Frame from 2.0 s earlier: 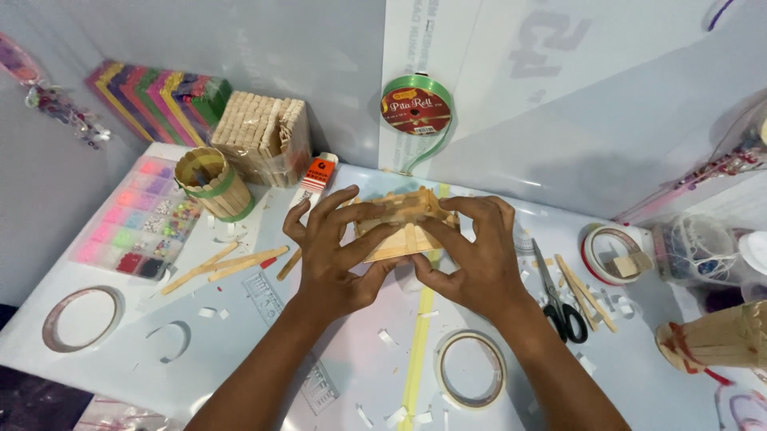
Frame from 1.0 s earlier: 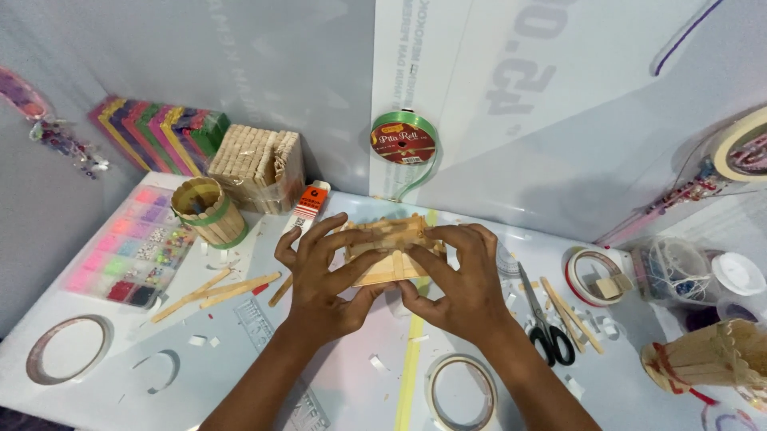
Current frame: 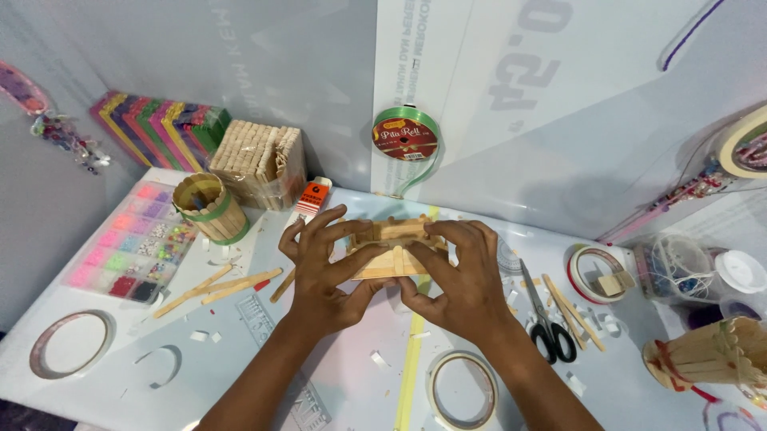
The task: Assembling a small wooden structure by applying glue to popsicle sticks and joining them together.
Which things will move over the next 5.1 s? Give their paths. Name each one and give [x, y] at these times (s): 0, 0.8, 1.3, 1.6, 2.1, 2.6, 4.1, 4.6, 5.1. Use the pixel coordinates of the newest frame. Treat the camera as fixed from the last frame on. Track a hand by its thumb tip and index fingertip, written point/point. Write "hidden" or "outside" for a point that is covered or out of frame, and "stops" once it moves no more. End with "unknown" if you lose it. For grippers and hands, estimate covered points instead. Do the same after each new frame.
small popsicle-stick box: [393, 248] [390, 241] [391, 245] [390, 247] [392, 247] [393, 247] [385, 237] stops
left hand: [398, 276]/[389, 252] [390, 269]/[381, 248] [392, 272]/[382, 246] [393, 270]/[382, 249] [394, 273]/[386, 251] [396, 271]/[387, 251] [383, 261]/[370, 238] stops
right hand: [401, 271]/[409, 248] [407, 266]/[411, 235] [410, 266]/[410, 237] [408, 267]/[408, 236] [402, 272]/[405, 242] [400, 270]/[407, 245] [437, 257]/[443, 222] [414, 320]/[406, 281] [402, 316]/[395, 302]

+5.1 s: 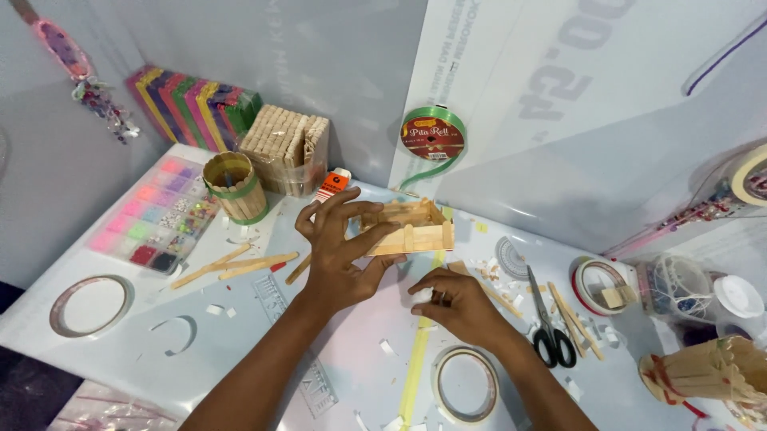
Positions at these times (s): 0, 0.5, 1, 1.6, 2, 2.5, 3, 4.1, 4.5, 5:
small popsicle-stick box: [406, 229] [409, 232] [410, 236] [435, 268] [429, 274] stops
small white glue bottle: [422, 296] [464, 290] [474, 276] [456, 214] [444, 213] [436, 252] [423, 257] [402, 253] stops
small white glue cap: hidden hidden hidden [336, 260] [340, 259] [344, 257] [358, 244] [386, 230] [384, 231] [386, 236]
left hand: [404, 250]/[397, 230] [406, 252]/[401, 231] [410, 257]/[405, 236] [427, 314]/[436, 295] [408, 289]/[415, 286] [335, 262]/[344, 248] [349, 249]/[353, 244] [389, 229]/[393, 223] [389, 231]/[393, 228] [392, 235]/[398, 235]
right hand: [416, 308]/[410, 294] [452, 303]/[449, 290] [462, 286]/[457, 269] [446, 230]/[445, 216] [432, 222]/[434, 216] [440, 261]/[447, 259] [422, 263]/[421, 260] [400, 259]/[393, 256] [403, 260]/[392, 248] [403, 268]/[391, 257]

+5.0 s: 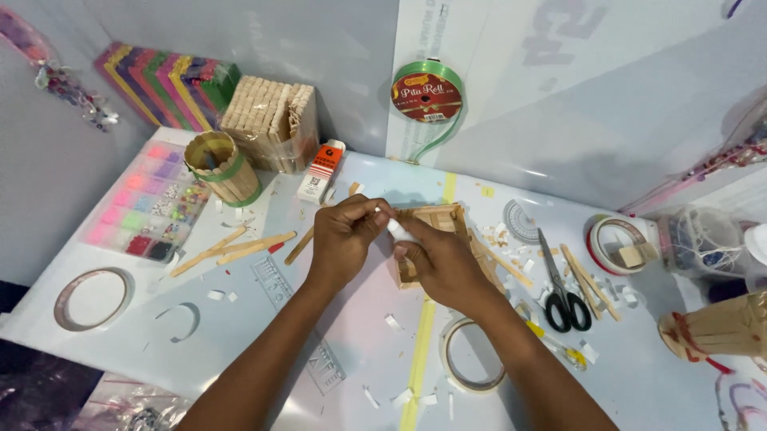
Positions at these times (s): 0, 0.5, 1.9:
small white glue cap: [381, 212] [398, 213] [408, 198]
left hand: [388, 210]/[394, 210] [404, 216]/[411, 210] [378, 198]/[381, 175]
right hand: [401, 244]/[388, 234] [405, 240]/[402, 240] [513, 258]/[509, 235]

